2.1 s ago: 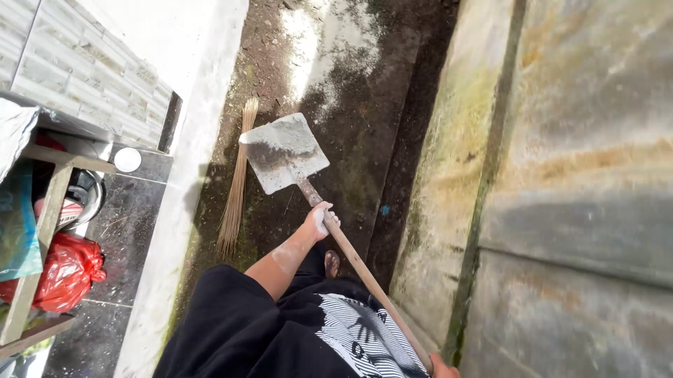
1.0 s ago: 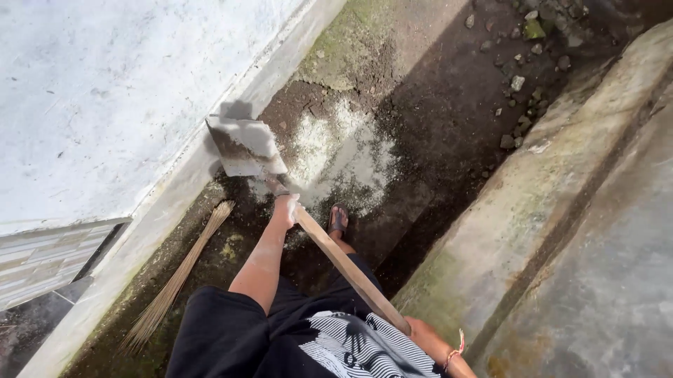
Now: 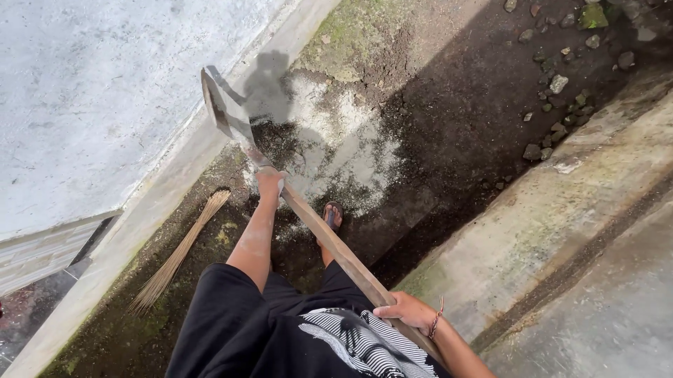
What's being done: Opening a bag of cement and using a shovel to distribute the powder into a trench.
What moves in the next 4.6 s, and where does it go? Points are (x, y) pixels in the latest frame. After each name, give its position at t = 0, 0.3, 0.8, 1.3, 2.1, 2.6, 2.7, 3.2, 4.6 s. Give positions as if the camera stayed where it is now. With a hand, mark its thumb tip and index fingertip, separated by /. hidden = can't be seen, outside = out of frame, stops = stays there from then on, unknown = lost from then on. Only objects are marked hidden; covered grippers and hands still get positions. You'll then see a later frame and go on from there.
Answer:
shovel with wooden handle: (290, 195) (275, 216) (291, 222) (331, 220) (255, 293) outside outside outside outside
left hand: (289, 174)/(261, 177) (271, 197)/(252, 203) (291, 204)/(272, 206) (346, 216)/(319, 203) (276, 281)/(264, 278) outside outside outside outside
right hand: (373, 312)/(384, 312) (372, 318)/(376, 319) (387, 334)/(385, 335) (379, 373)/(376, 375) outside outside outside outside outside

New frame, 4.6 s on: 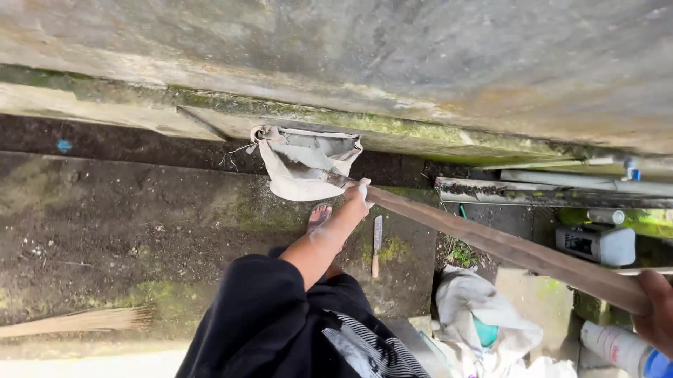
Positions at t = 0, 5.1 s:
shovel with wooden handle: (421, 213) outside
left hand: (369, 177)/(362, 184) outside
right hand: (635, 297)/(637, 277) outside

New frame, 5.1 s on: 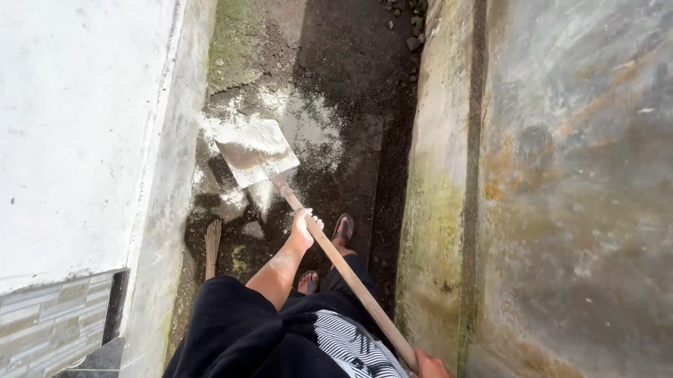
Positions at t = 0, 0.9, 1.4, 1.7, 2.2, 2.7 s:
shovel with wooden handle: (303, 214) (302, 46) (299, 57) (305, 64) (303, 71) (278, 94)
left hand: (312, 208)/(304, 219) (306, 55)/(305, 59) (306, 68)/(303, 74) (318, 80)/(315, 86) (316, 88)/(307, 96) (282, 101)/(274, 104)
right hand: (409, 373)/(415, 359) (357, 109)/(368, 107) (359, 104)/(366, 108) (371, 116)/(369, 119) (372, 118)/(373, 121) (353, 126)/(350, 132)

